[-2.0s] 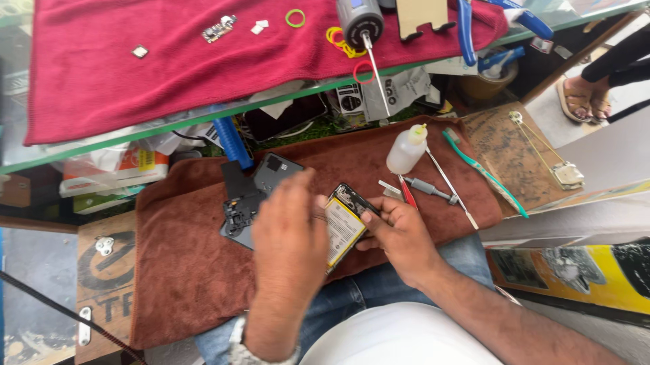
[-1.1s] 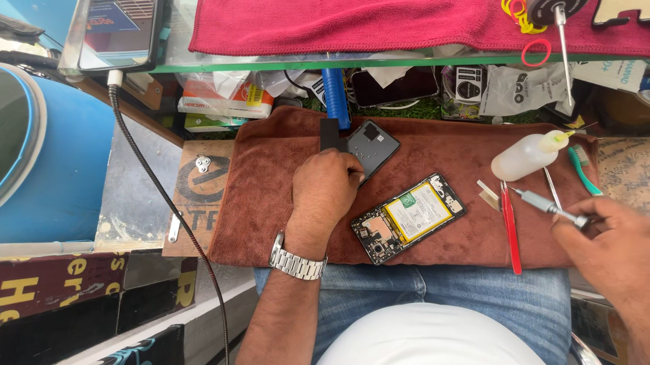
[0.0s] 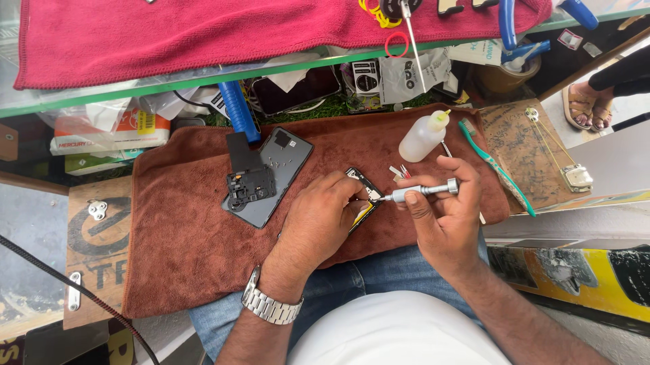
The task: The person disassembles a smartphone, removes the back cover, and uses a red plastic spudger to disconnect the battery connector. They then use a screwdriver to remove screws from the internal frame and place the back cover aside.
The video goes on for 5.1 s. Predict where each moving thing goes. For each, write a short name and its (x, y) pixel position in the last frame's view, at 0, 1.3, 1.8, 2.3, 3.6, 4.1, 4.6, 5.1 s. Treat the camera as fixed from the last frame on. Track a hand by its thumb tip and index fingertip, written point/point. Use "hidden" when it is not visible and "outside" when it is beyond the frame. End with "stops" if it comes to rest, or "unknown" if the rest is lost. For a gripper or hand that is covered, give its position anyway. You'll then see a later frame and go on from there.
opened smartphone with yellow-edged battery: (335, 215) (332, 219) (321, 219) (321, 219) (326, 218) (324, 211) (325, 211) (324, 224)
small grey precision screwdriver: (416, 192) (368, 178) (352, 180) (352, 170) (377, 169) (374, 166) (354, 165) (349, 177)
left hand: (366, 206)/(359, 200) (345, 205)/(340, 178) (269, 173)/(263, 162) (279, 167)/(279, 169) (347, 194)/(346, 184) (360, 213)/(357, 173) (366, 224)/(334, 171) (290, 181)/(244, 138)
right hand: (411, 196)/(437, 162) (365, 189)/(373, 172) (360, 187)/(350, 158) (356, 183)/(349, 148) (377, 180)/(382, 154) (371, 175)/(376, 154) (358, 173)/(356, 150) (351, 189)/(347, 157)

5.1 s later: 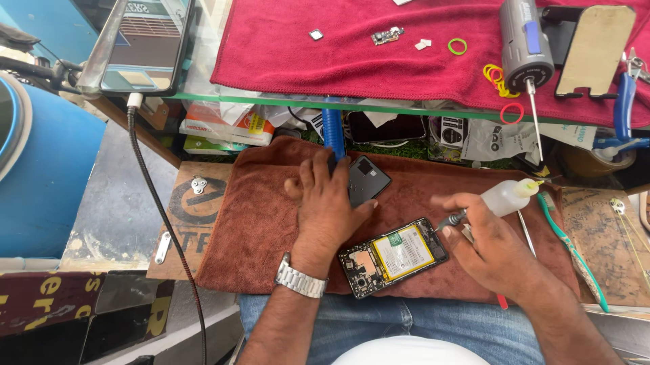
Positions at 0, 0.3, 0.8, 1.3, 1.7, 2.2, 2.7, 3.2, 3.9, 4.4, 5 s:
small grey precision screwdriver: (452, 220) (447, 219) (455, 215) (455, 219) (465, 212) (461, 211) (450, 212) (437, 212) (438, 204) (433, 208) (440, 208)
left hand: (372, 208)/(345, 160) (365, 222)/(347, 175) (354, 204)/(356, 196) (361, 204)/(363, 202) (410, 220)/(398, 216) (414, 227)/(413, 220) (415, 230)/(419, 220) (411, 240)/(420, 216) (345, 201)/(347, 194) (359, 219)/(362, 214) (401, 215)/(393, 198)
right hand: (441, 232)/(444, 202) (440, 232)/(441, 202) (440, 219)/(459, 194) (444, 228)/(452, 202) (450, 217)/(469, 194) (453, 217)/(473, 192) (443, 223)/(450, 200) (441, 222)/(436, 203) (429, 211)/(443, 188) (427, 215)/(431, 192) (423, 214)/(446, 189)

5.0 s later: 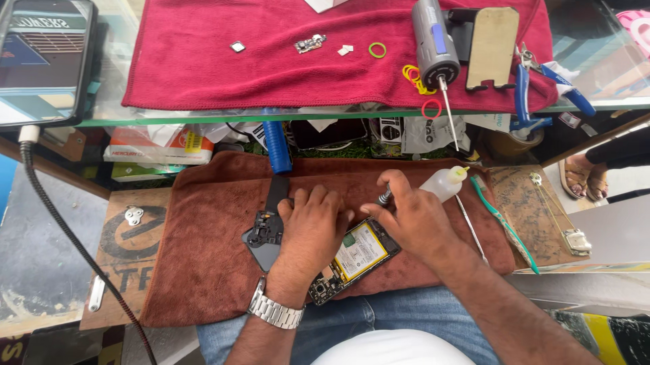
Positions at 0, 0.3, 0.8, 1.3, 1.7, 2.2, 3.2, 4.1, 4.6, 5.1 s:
small grey precision screwdriver: (384, 201) (381, 201) (395, 201) (408, 215) (423, 233) (410, 243) (412, 234) (409, 240) (414, 234) (412, 234)
left hand: (348, 214)/(339, 199) (355, 226)/(356, 216) (360, 225)/(359, 221) (370, 232)/(370, 224) (396, 266)/(399, 247) (388, 267)/(391, 252) (297, 210)/(295, 211) (311, 185)/(303, 187) (312, 244)/(321, 236) (324, 234)/(328, 232)
right hand: (369, 209)/(386, 182) (371, 212)/(384, 184) (382, 209)/(399, 182) (402, 224)/(413, 199) (417, 242)/(422, 218) (402, 254)/(412, 227) (410, 246)/(408, 215) (407, 248)/(411, 226) (404, 243)/(418, 222) (406, 242)/(414, 225)

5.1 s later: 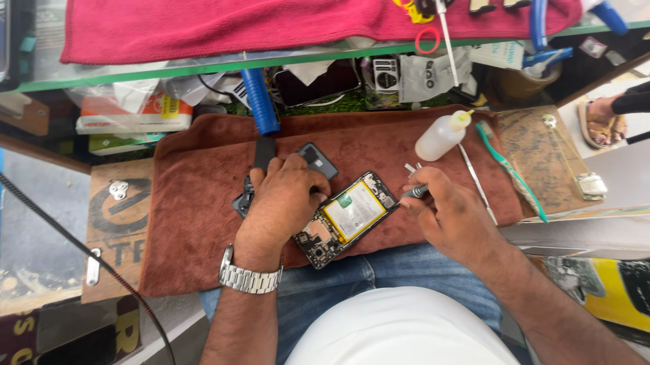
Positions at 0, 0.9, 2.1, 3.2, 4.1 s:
small grey precision screwdriver: (413, 194) (428, 188) (419, 201) (407, 196) (397, 206)
left hand: (319, 198)/(324, 196) (383, 204)/(384, 201) (395, 226)/(395, 213) (272, 143)/(266, 150) (292, 177)/(289, 175)
right hand: (408, 202)/(416, 184) (421, 198)/(434, 173) (410, 211)/(421, 192) (398, 206)/(405, 185) (395, 215)/(389, 195)

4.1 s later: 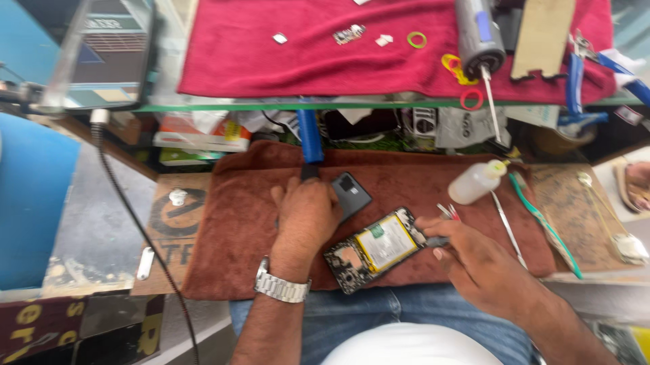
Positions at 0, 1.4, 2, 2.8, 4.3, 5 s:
small grey precision screwdriver: (436, 242) (443, 240) (455, 235) (460, 231) (429, 226) (444, 218)
left hand: (334, 206)/(331, 203) (402, 235)/(407, 234) (419, 250)/(415, 247) (420, 242)/(417, 236) (336, 210)/(334, 206) (344, 206)/(335, 199)
right hand: (433, 250)/(429, 231) (437, 250)/(446, 227) (442, 239)/(459, 221) (456, 238)/(464, 221) (427, 235)/(421, 213) (430, 215)/(440, 209)

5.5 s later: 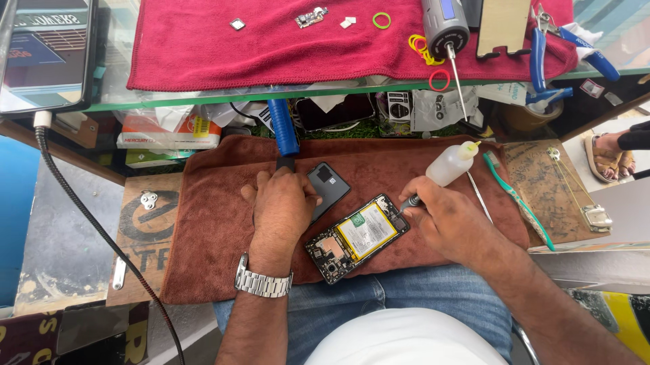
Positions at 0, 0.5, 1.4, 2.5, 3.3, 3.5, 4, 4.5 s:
small grey precision screwdriver: (410, 203) (416, 195) (409, 190) (396, 179) (389, 175) (384, 181) stops
left hand: (318, 203)/(310, 196) (352, 193)/(341, 197) (373, 209)/(370, 206) (376, 223)/(377, 193) (303, 195)/(301, 189) (312, 198)/(312, 191) (315, 193)/(315, 185) (367, 214)/(368, 211)
right hand: (408, 210)/(407, 197) (403, 202)/(413, 183) (404, 199)/(412, 178) (386, 188)/(393, 164) (379, 183)/(391, 164) (380, 185)/(373, 160) (377, 190)/(371, 162) (378, 190)/(383, 163)

